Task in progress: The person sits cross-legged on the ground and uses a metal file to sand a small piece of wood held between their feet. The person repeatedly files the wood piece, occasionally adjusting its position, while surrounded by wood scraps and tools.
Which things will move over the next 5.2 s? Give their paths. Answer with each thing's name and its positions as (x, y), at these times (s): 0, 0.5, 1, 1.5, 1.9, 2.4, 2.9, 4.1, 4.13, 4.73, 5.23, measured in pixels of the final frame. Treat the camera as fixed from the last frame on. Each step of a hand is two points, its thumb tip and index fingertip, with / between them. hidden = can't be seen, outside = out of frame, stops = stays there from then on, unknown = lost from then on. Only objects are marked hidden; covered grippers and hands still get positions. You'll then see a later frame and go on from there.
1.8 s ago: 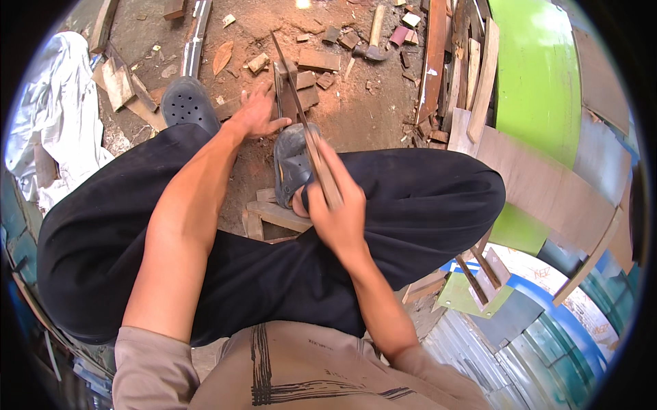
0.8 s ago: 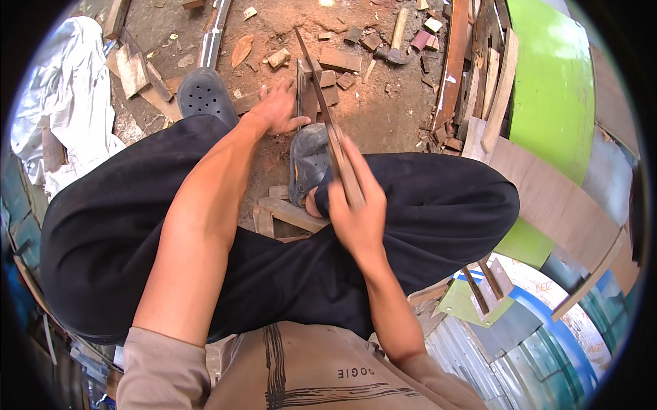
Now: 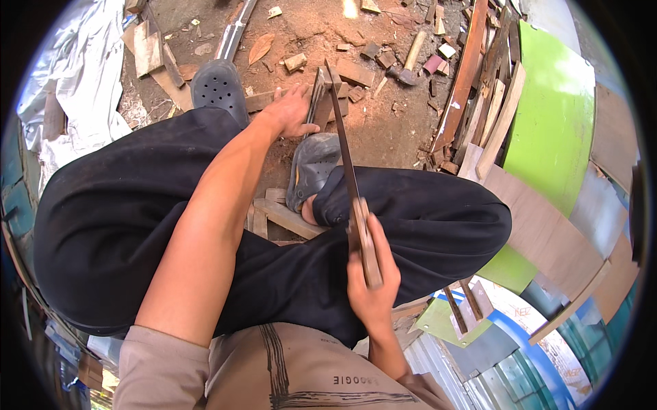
hand saw with wooden handle: (350, 179) (351, 200) (353, 188) (354, 191) (346, 154) (345, 173) (349, 187) (347, 94) (347, 86) (344, 134) (341, 131)
right hand: (360, 242)/(372, 205) (357, 266)/(370, 229) (361, 253)/(373, 214) (362, 253)/(373, 218) (352, 207)/(364, 171) (352, 229)/(365, 191) (352, 241)/(366, 204) (344, 181)/(355, 150) (344, 157)/(354, 127) (349, 196)/(360, 162) (346, 192)/(358, 158)

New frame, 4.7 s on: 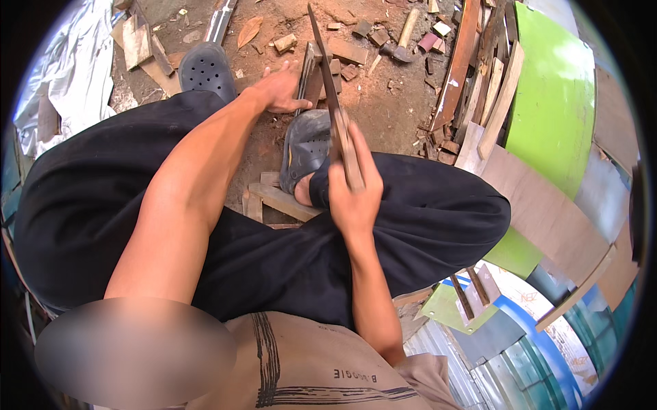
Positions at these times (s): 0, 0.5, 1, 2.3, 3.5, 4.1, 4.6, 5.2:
hand saw with wooden handle: (335, 106) (332, 102) (335, 121) (343, 54) (356, 192) (340, 118) (371, 214) (406, 228)
left hand: (310, 108)/(299, 67) (309, 107)/(298, 67) (309, 109)/(296, 67) (313, 109)/(303, 60) (307, 109)/(299, 63) (306, 109)/(297, 63) (304, 105)/(294, 57) (309, 32)/(297, 1)
right hand: (343, 170)/(353, 135) (339, 166)/(351, 130) (341, 185)/(353, 148) (342, 122)/(353, 90) (363, 255)/(372, 217) (344, 176)/(356, 136) (380, 288)/(397, 254) (387, 283)/(415, 261)

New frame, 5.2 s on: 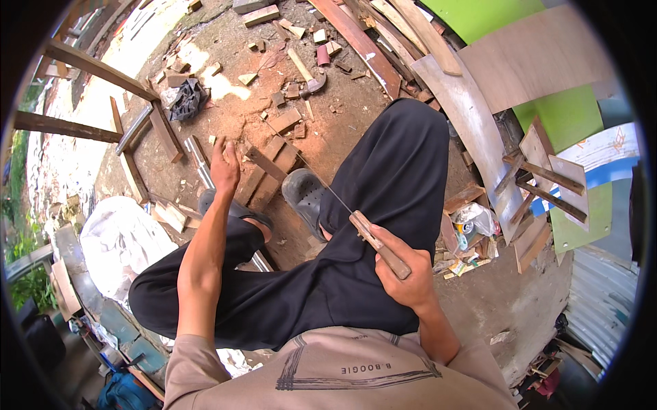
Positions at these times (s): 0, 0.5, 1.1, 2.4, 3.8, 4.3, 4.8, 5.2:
hand saw with wooden handle: (344, 205) (352, 198) (338, 183) (310, 188) (299, 201) (269, 168) (262, 157) (262, 154)
short dark wooden plank: (267, 165) (273, 163) (296, 174) (292, 176) (287, 175) (285, 171) stops
left hand: (238, 146)/(219, 136) (265, 144)/(248, 136) (278, 145)/(259, 141) (285, 165)/(260, 152) (260, 157)/(256, 155) (258, 161)/(256, 160) stops
right hand: (381, 256)/(376, 222) (394, 264)/(394, 232) (388, 250)/(387, 219) (349, 226)/(341, 200) (327, 234)/(320, 211) (288, 189)/(282, 175) (283, 181)/(278, 168) (284, 180)/(281, 167)

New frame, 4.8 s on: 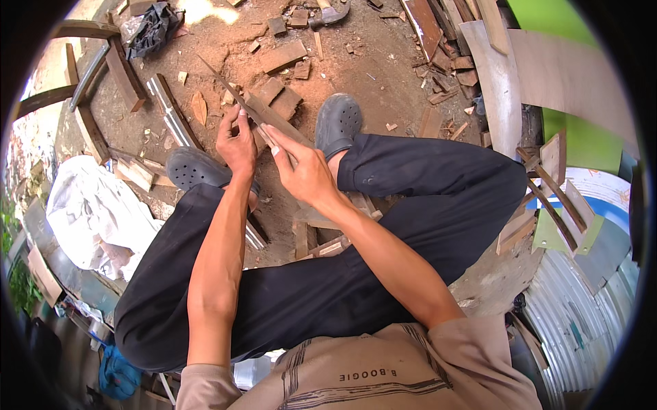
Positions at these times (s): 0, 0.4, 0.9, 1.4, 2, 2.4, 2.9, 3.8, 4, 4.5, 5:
hand saw with wooden handle: (253, 117) (253, 110) (253, 110) (243, 100) (266, 133) (257, 120) (252, 120) (253, 106) (242, 109) (368, 175) (346, 173)
left hand: (243, 113)/(239, 108) (244, 112)/(240, 109) (243, 111)/(241, 110) (242, 114)/(240, 112) (240, 112)/(238, 110) (242, 113)/(240, 112) (241, 116)/(238, 113) (250, 102)/(250, 101) (245, 104)/(243, 102) (250, 101)/(239, 98) (265, 95)/(244, 85)
right hand: (282, 154)/(275, 132) (283, 151)/(278, 130) (280, 145)/(273, 124) (267, 139)/(264, 120) (294, 167)/(290, 144) (290, 163)/(283, 141) (284, 160)/(277, 138) (276, 131)/(272, 107) (271, 132)/(268, 112) (401, 245)/(403, 200) (384, 239)/(387, 194)

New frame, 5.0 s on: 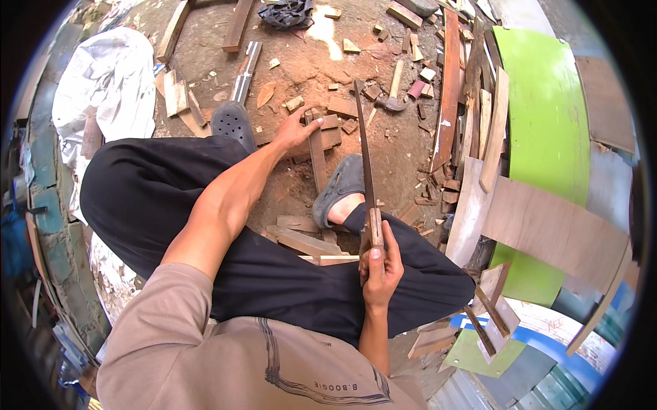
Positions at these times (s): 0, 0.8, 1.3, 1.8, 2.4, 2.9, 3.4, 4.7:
hand saw with wooden handle: (370, 193) (340, 190) (343, 188) (371, 196) (350, 187) (339, 188) (340, 189) (325, 176)
left hand: (324, 122)/(310, 106) (306, 122)/(300, 108) (296, 125)/(292, 115) (326, 122)/(324, 109) (314, 128)/(312, 114) (308, 129)/(307, 116) (311, 128)/(308, 115) (298, 125)/(293, 121)
right hand: (374, 248)/(384, 223) (351, 234)/(357, 213) (353, 236)/(358, 214) (374, 248)/(383, 227) (360, 239)/(366, 220) (348, 233)/(353, 212) (345, 238)/(351, 218) (323, 217)/(327, 197)

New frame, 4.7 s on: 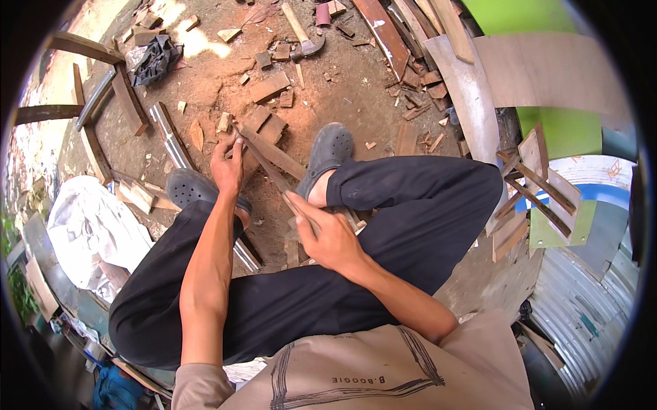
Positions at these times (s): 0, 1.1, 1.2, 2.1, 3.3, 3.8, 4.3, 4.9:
hand saw with wooden handle: (279, 182) (286, 184) (277, 176) (288, 185) (252, 146) (257, 150) (260, 157) (258, 148)
right hand: (303, 223)/(296, 198) (305, 205)/(295, 183) (296, 197)/(287, 176) (316, 217)/(304, 194) (284, 179)/(275, 160) (288, 181)/(280, 163) (289, 185)/(280, 167) (281, 174)/(273, 154)

